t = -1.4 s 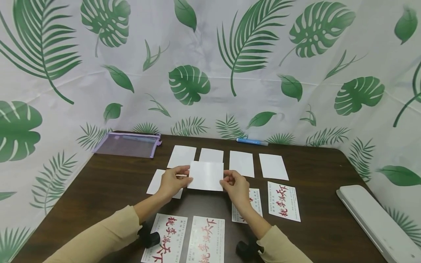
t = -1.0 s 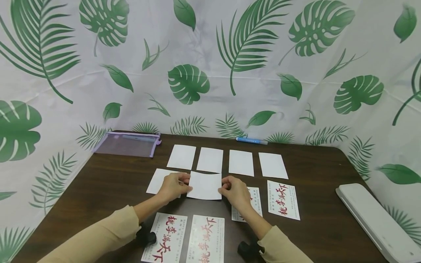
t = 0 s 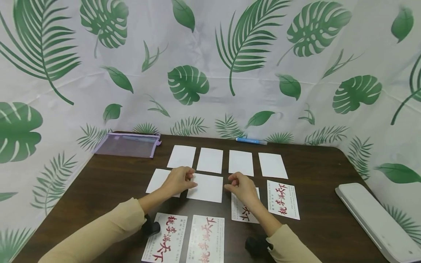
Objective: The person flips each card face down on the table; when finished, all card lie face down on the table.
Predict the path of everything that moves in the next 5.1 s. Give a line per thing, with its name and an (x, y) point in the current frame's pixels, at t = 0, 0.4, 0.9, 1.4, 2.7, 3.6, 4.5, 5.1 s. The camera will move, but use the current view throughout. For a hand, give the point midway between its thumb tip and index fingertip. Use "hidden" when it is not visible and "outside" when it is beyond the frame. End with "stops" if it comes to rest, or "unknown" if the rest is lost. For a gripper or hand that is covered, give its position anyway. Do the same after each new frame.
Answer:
white card with red calligraphy: (246, 205) (246, 205) (247, 204) (247, 205) (240, 186) (241, 165) (241, 181) (243, 193)
left hand: (199, 180) (229, 189) (237, 194) (237, 193) (230, 169) (238, 156) (230, 179) (232, 190)
right hand: (230, 184) (252, 187) (258, 191) (259, 191) (256, 173) (249, 168) (255, 180) (256, 190)

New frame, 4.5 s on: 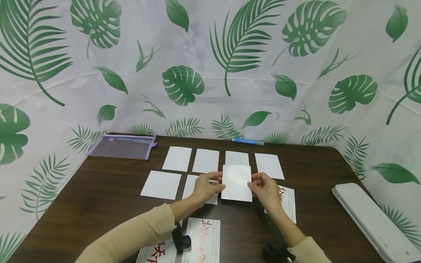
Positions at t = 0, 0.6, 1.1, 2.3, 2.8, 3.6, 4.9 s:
white card with red calligraphy: (237, 183) (239, 194) stops
white card with red calligraphy: (280, 203) (280, 203) (280, 203) (280, 201) (281, 202) (281, 200) (270, 180)
left hand: (225, 181) (227, 191) (227, 192) (269, 188) (271, 190) (270, 188) (260, 166)
right hand: (251, 181) (253, 191) (253, 192) (294, 191) (294, 192) (297, 185) (267, 178)

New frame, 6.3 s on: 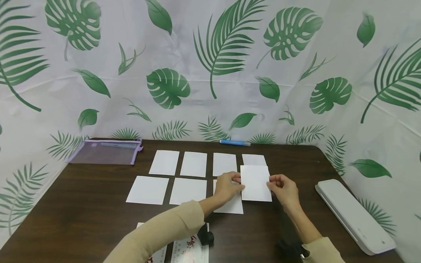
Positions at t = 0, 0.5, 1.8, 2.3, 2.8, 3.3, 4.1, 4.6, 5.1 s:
white card with red calligraphy: (256, 183) (261, 190) (263, 196) stops
white card with red calligraphy: (157, 254) (157, 254) (157, 254) (157, 254) (157, 254) (140, 243) (138, 246) (148, 225) (158, 215)
left hand: (244, 180) (249, 183) (251, 194) (215, 196) (165, 213) (149, 223) (147, 228) (157, 205) (167, 192)
right hand: (271, 181) (274, 187) (275, 191) (230, 188) (182, 210) (169, 224) (169, 226) (178, 202) (188, 194)

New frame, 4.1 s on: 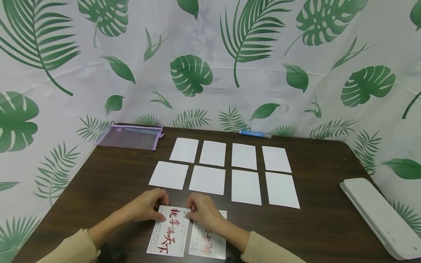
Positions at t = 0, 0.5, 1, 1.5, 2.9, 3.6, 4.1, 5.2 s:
white card with red calligraphy: (168, 231) (179, 211) (190, 202) (192, 190) (189, 184) (172, 207) (170, 211) (173, 213)
left hand: (168, 213) (178, 192) (188, 180) (188, 171) (179, 179) (164, 200) (163, 203) (202, 213)
right hand: (189, 212) (199, 191) (208, 183) (209, 175) (206, 184) (192, 206) (190, 212) (224, 212)

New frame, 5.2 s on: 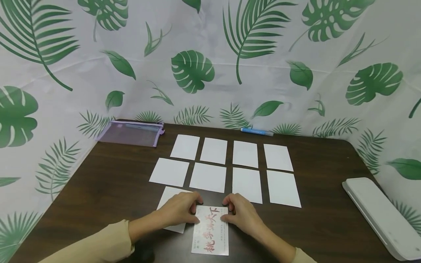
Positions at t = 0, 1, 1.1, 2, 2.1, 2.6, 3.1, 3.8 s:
white card with red calligraphy: (211, 229) (214, 208) (216, 205) (216, 171) (214, 170) (215, 172) (213, 190) (210, 214)
left hand: (203, 212) (206, 189) (207, 186) (206, 167) (209, 165) (203, 168) (201, 185) (200, 206)
right hand: (225, 211) (229, 189) (230, 187) (212, 187) (215, 183) (230, 172) (228, 189) (228, 211)

